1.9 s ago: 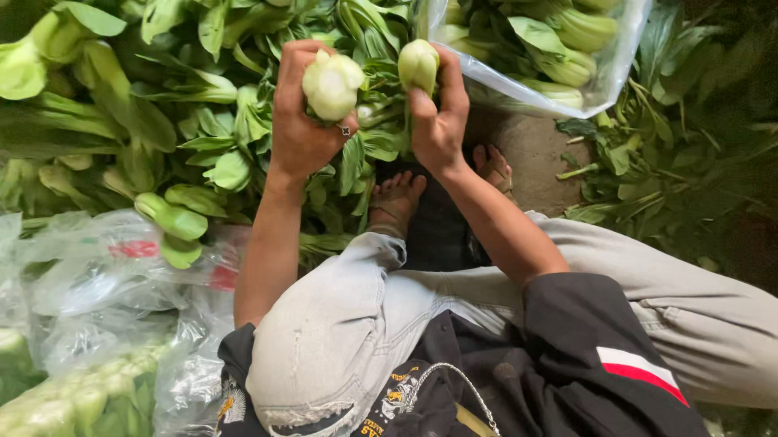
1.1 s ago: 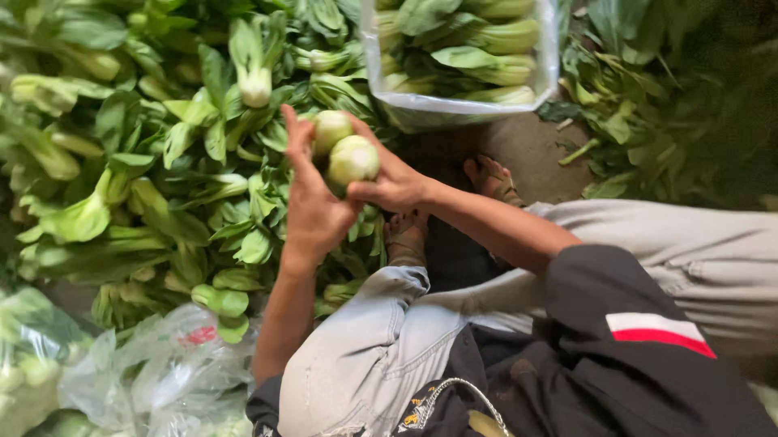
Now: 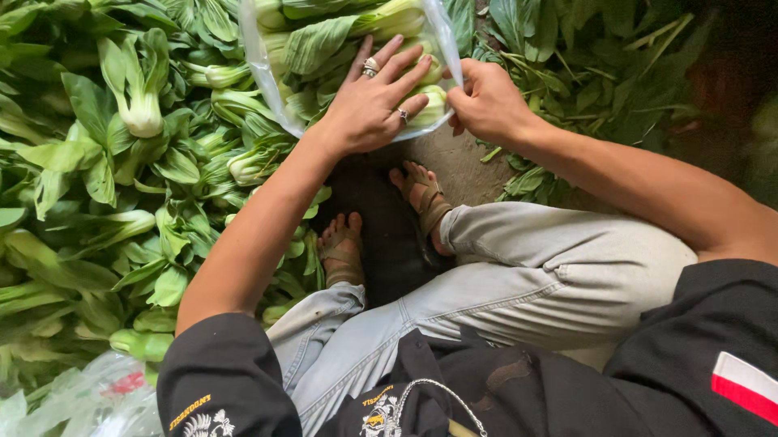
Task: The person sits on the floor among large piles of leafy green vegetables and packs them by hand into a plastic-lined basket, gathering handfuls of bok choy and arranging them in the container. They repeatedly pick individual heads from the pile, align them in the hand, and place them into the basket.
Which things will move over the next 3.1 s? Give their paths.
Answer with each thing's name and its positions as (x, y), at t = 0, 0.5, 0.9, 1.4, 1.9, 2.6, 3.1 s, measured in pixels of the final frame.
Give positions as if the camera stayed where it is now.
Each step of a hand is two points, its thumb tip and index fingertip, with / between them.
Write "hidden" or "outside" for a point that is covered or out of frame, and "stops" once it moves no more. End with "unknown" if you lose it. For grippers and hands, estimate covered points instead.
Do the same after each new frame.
clear plastic bag of bok choy: (350, 61) (350, 58) (351, 66) (354, 67) (354, 54) (357, 33) (356, 87)
left hand: (427, 109)/(426, 56) (438, 85)/(435, 62) (440, 91)/(436, 61) (437, 88)/(437, 59) (274, 45)/(271, 66) (314, 74)/(323, 100) (276, 99)/(273, 125)
right hand: (447, 89)/(436, 79) (449, 73)/(445, 43) (445, 72)/(431, 58) (443, 75)/(440, 67) (436, 26)/outside (346, 44)/outside (429, 23)/outside

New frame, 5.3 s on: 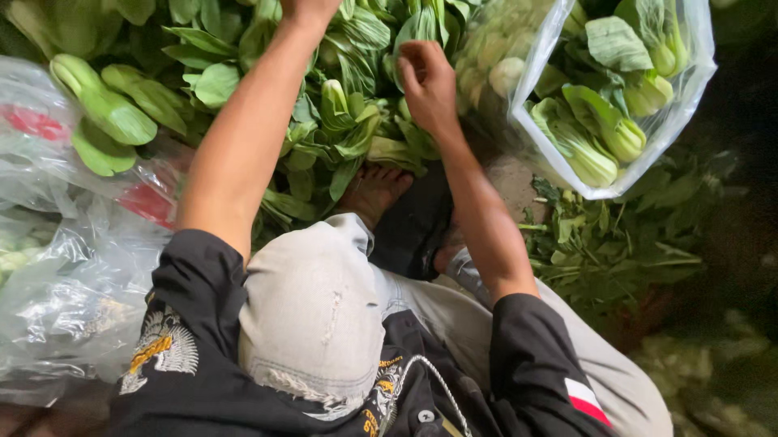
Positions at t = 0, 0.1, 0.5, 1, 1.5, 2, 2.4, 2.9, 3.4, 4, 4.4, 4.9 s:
large bok choy head: hidden (415, 12) (414, 31) (453, 81) (416, 102) (521, 107) (500, 116) (484, 136) (476, 131) outside (471, 78) (468, 217)
pale green bok choy head: hidden hidden hidden outside outside (416, 127) (452, 155) (424, 162) (421, 157) outside (408, 127) (419, 255)
right hand: (401, 51)/(408, 38) (405, 9)/outside (390, 61)/(423, 23) (467, 95)/outside (393, 127)/(423, 72) (473, 124)/(576, 61) (515, 179)/(568, 66) (490, 172)/(517, 84) (520, 215)/(521, 78) (353, 100)/(360, 87) (449, 255)/(652, 55) (352, 260)/(475, 134)

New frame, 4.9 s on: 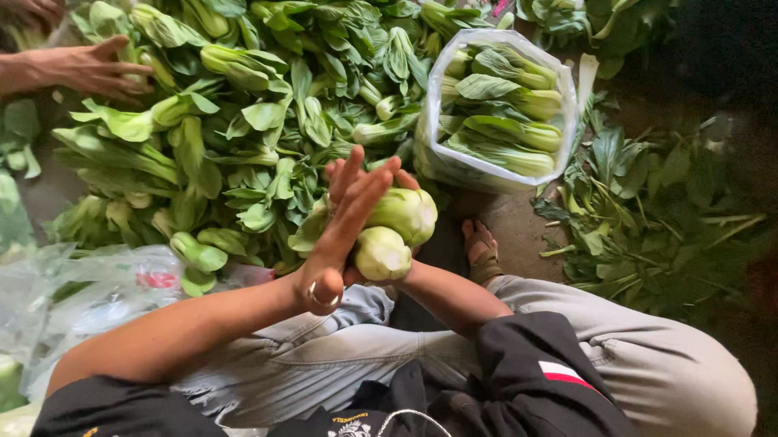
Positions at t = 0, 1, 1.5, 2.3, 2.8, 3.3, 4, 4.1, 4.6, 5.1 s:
large bok choy head: (404, 215) (398, 180) (396, 169) (379, 162) (364, 176) (375, 170) (426, 182) (446, 182) (443, 147) (446, 166)
pale green bok choy head: (382, 254) (390, 188) (409, 188) (378, 197) (361, 210) (361, 210) (401, 230) (428, 227) (468, 180) (470, 190)
slender bok choy head: hidden hidden hidden (351, 119) (362, 137) (373, 130) (434, 129) (447, 136) (423, 115) (422, 145)
left hand: (332, 266)/(380, 163) (398, 194)/(385, 161) unknown
right hand: (334, 270)/(382, 163) (382, 217)/(385, 148) (385, 197)/(402, 139) (355, 210)/(387, 137) (339, 246)/(386, 141) (334, 255)/(403, 129) (365, 274)/(476, 133) (395, 256)/(478, 132) (488, 145)/(475, 81) (477, 163)/(475, 101)

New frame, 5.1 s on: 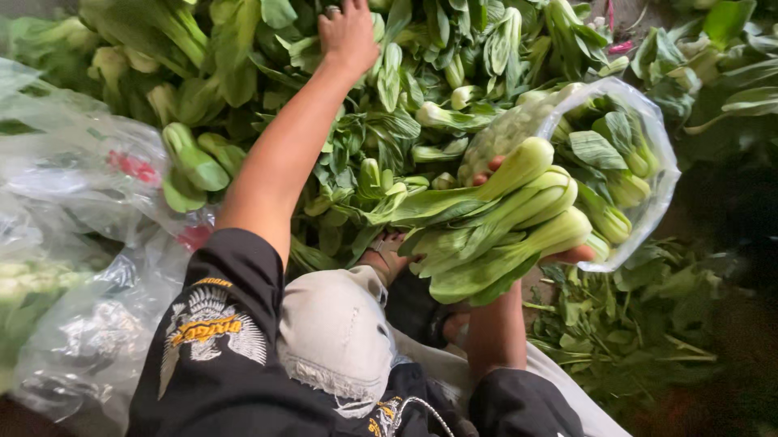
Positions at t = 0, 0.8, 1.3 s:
large bok choy head: (517, 209) (454, 184) (429, 176)
pale green bok choy head: (529, 246) (457, 223) (407, 207)
slender bok choy head: (504, 174) (447, 152) (443, 139)
small bok choy head: hidden (436, 117) (452, 113)
left hand: (378, 33)/outside (416, 127)/(442, 91) (393, 102)/(437, 101)
right hand: (562, 236)/(578, 155) (469, 227)/(480, 126) (374, 233)/(483, 143)

